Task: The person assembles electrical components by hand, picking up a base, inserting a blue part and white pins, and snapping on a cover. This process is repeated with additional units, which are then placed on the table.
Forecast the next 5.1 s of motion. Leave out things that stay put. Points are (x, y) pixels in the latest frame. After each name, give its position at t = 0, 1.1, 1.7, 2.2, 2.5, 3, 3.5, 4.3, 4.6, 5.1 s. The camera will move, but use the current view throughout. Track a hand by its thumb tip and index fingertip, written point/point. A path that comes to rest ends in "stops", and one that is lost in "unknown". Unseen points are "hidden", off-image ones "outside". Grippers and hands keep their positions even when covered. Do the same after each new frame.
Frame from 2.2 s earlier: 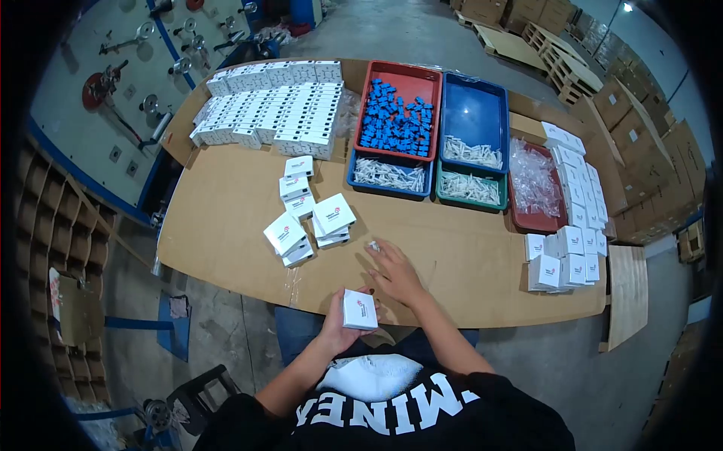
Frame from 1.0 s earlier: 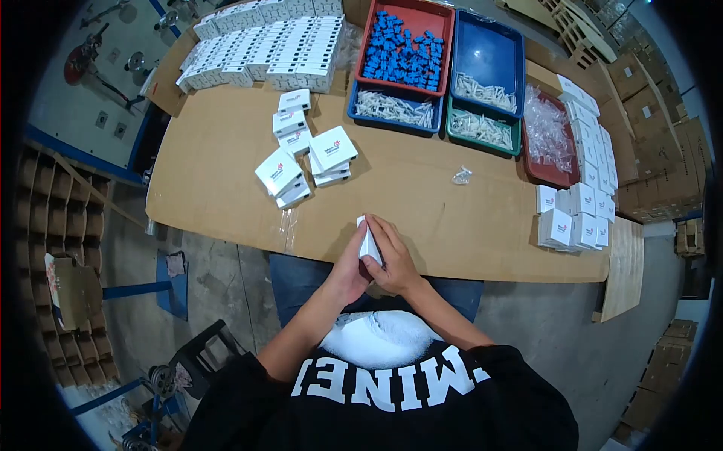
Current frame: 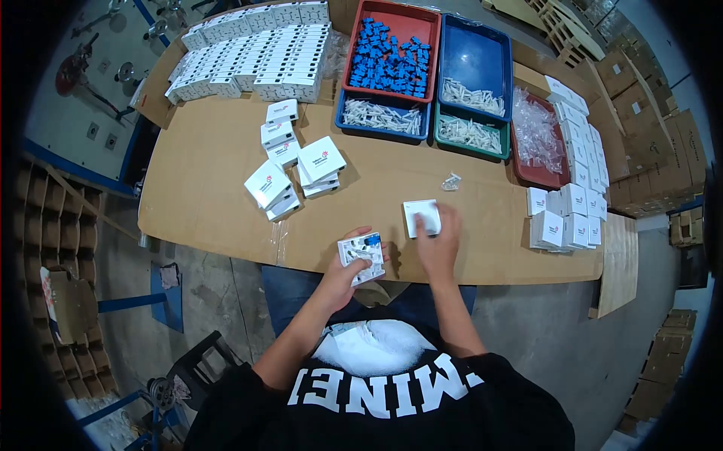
white plastic socket box base: (361, 257) (302, 241) (335, 250) (355, 250) (346, 251) (355, 251) (353, 250) (349, 246) (347, 247) (354, 250)
white square cover with logo: (421, 218) (426, 215) (426, 215) (426, 215) (426, 215) (414, 220) (402, 225) (372, 241) (361, 247) (361, 248)
small clear bag of screws: hidden hidden hidden (364, 248) (428, 192) (434, 167) stops
small blue connector: (372, 240) (416, 220) (377, 198) hidden hidden hidden hidden hidden hidden hidden
left hand: (367, 262)/(372, 232) (314, 252)/(300, 222) (340, 251)/(334, 225) (356, 240)/(355, 225) (334, 238)/(346, 225) (335, 232)/(358, 226) (332, 232)/(357, 227) (331, 227)/(360, 223) (335, 228)/(359, 230) (338, 232)/(361, 234)
right hand: (421, 215)/(434, 209) (412, 228)/(409, 220) (366, 199)/(366, 193) (368, 247)/(366, 246) (428, 213)/(433, 211) (418, 220)/(413, 211) (408, 224)/(398, 217) (369, 261)/(374, 219) (358, 273)/(356, 233) (359, 272)/(355, 234)

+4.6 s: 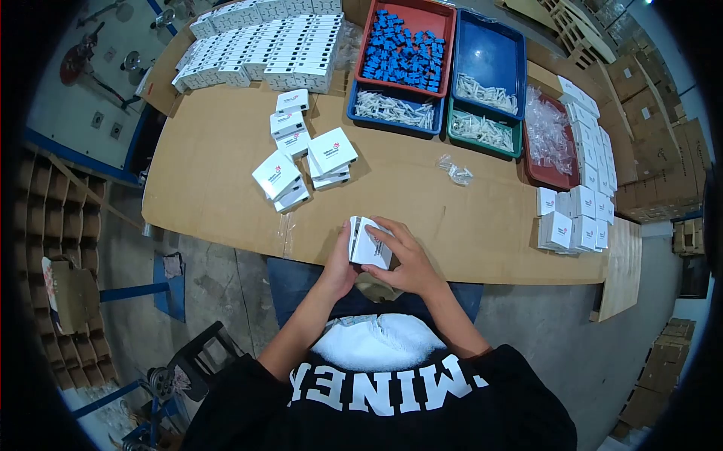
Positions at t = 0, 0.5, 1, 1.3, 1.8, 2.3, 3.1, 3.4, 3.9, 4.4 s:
white plastic socket box base: (357, 241) (364, 244) (391, 252) (394, 245) (389, 248) (412, 237) (449, 219) stops
white square cover with logo: (373, 242) (372, 243) (390, 250) (394, 245) (389, 250) (413, 234) (449, 216) stops
white plastic socket box base: (333, 154) (333, 154) (333, 154) (333, 154) (333, 154) (333, 154) (388, 214) (390, 238) (378, 246) (381, 243)
white square cover with logo: (332, 149) (332, 149) (332, 149) (332, 149) (332, 149) (332, 149) (395, 209) (400, 236) (390, 246) (400, 241)
left hand: (346, 222)/(370, 224) (348, 225)/(371, 228) (397, 266)/(399, 244) (395, 255)/(394, 239) (378, 244)/(370, 216) (386, 235)/(381, 217) (380, 232)/(376, 181) (387, 255)/(375, 217) (372, 225)/(396, 230) (373, 226)/(397, 230)
right hand: (368, 268)/(368, 227) (369, 267)/(366, 228) (403, 213)/(402, 227) (410, 210)/(408, 217) (391, 250)/(388, 234) (417, 231)/(418, 222) (402, 215)/(418, 189) (388, 238)/(396, 211) (375, 258)/(380, 225) (390, 244)/(393, 219)

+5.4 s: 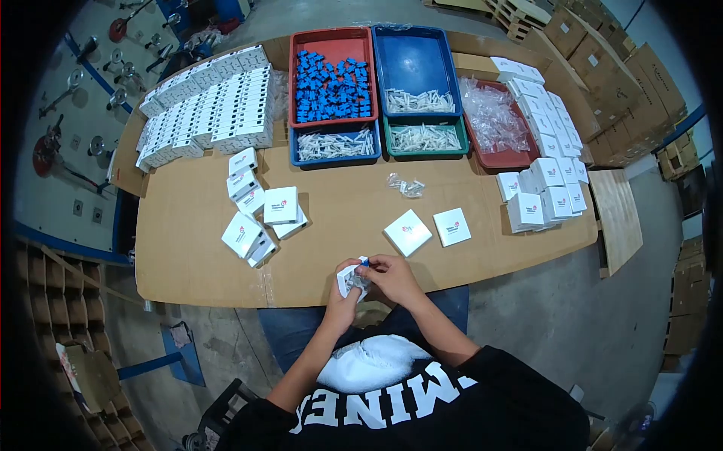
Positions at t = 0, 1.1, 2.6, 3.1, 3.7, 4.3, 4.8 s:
white plastic socket box base: (354, 282) (335, 278) (351, 274) (341, 277) (344, 274) (346, 274) (352, 276)
white square cover with logo: (452, 227) (452, 227) (355, 270) (339, 278) (348, 275) stops
left hand: (359, 289)/(357, 263) (341, 283)/(333, 257) (330, 258)/(358, 251) (325, 261)/(350, 259) (330, 267)/(351, 260) (328, 265)/(351, 258) (358, 289)/(357, 272)
right hand: (357, 270)/(360, 264) (351, 144)/(353, 135) (371, 296)/(365, 259) (359, 302)/(344, 271) (364, 299)/(351, 268) (358, 299)/(345, 269) (362, 269)/(359, 256)

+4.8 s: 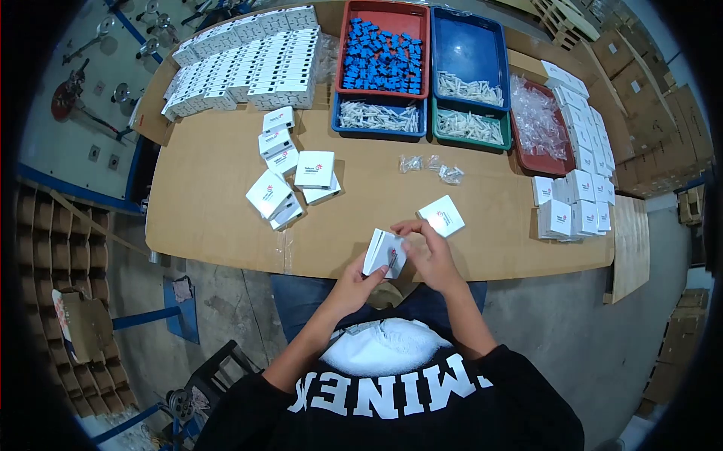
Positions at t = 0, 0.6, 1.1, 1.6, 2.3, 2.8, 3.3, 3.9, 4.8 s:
white plastic socket box base: (442, 218) (442, 218) (442, 218) (442, 218) (442, 218) (443, 229) (557, 174) (544, 182) hidden
white plastic socket box base: (383, 254) (377, 238) (382, 255) (402, 258) (445, 219) (442, 226) (557, 170) (544, 178) (549, 190)
white square cover with logo: (386, 254) (377, 235) (382, 257) (402, 260) (449, 217) (445, 225) (559, 169) (545, 177) (552, 188)
left hand: (387, 268)/(387, 251) (379, 256)/(379, 241) (379, 260)/(382, 243) (400, 249)/(400, 236) (366, 252)/(369, 239) (368, 248)/(358, 260) (376, 254)/(367, 265) (378, 254)/(366, 267) (336, 234)/(334, 239)
right hand: (397, 248)/(396, 234) (398, 229)/(401, 221) (387, 268)/(384, 251) (404, 264)/(414, 230) (443, 243)/(459, 198) (445, 244)/(441, 204) (547, 174)/(571, 159) (537, 186)/(556, 171) (535, 213)/(537, 199)

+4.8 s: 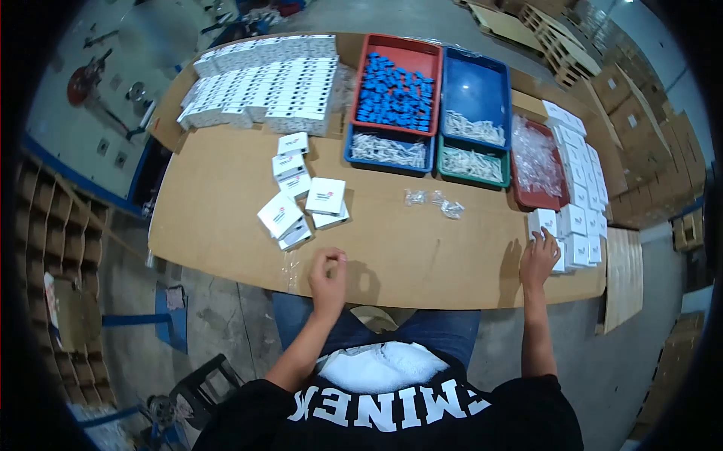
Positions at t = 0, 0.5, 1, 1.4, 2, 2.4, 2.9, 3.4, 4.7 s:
white plastic socket box base: (325, 197) (323, 198) (368, 253) (396, 291) (376, 298) (375, 294) (381, 291) (339, 270) (368, 286)
white square cover with logo: (325, 195) (322, 194) (369, 250) (401, 290) (380, 297) (385, 293) (440, 250) stops
small blue connector: hidden hidden hidden hidden hidden hidden (394, 276) (408, 268) hidden
left hand: (344, 258)/(342, 263) (351, 267)/(352, 263) (342, 255)/(366, 258) (386, 268)/(413, 276) (368, 275)/(389, 280) (364, 278)/(385, 278) (384, 291)/(387, 265) (356, 283)/(354, 257) (352, 270)/(373, 264)
right hand: (529, 246)/(532, 234) (322, 201)/(334, 174) (378, 252)/(381, 218) (403, 298)/(407, 266) (373, 307)/(377, 272) (383, 300)/(385, 270) (411, 266)/(425, 252) (398, 274)/(400, 270) (430, 258)/(439, 235)

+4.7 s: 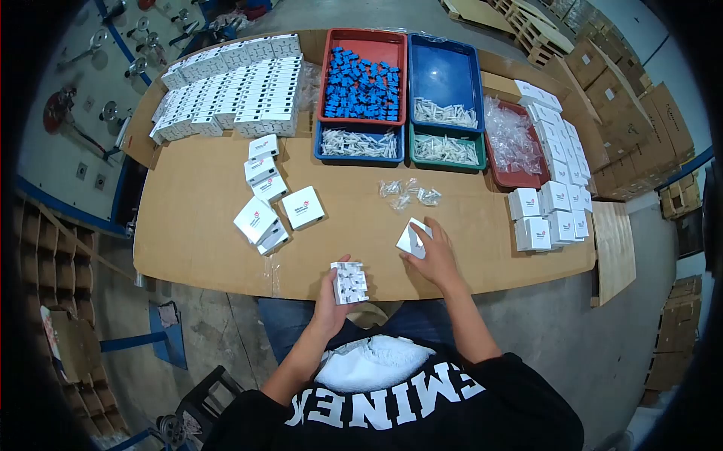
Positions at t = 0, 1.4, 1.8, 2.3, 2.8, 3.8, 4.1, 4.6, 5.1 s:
white plastic socket box base: (349, 283) (373, 279) (383, 285) (380, 273) (486, 216) (527, 204) stops
white square cover with logo: (413, 238) (377, 279) (381, 284) (378, 275) (481, 215) (531, 202) stops
white square socket box with logo: (303, 207) (303, 207) (303, 207) (303, 207) (303, 207) (303, 207) (300, 208) (363, 249) (371, 278)
left hand: (331, 269)/(353, 259) (375, 288)/(374, 276) (388, 297)/(387, 279) (374, 270)/(373, 263) (363, 281)/(363, 265) (354, 286)/(344, 296) (358, 286)/(358, 286) (329, 256)/(351, 262) (361, 258)/(383, 264)
right hand: (410, 248)/(416, 224) (384, 282)/(383, 264) (396, 249)/(392, 258) (383, 281)/(387, 261) (465, 233)/(492, 209) (495, 193)/(503, 183) (308, 222)/(307, 206) (360, 263)/(360, 227) (363, 288)/(368, 257)

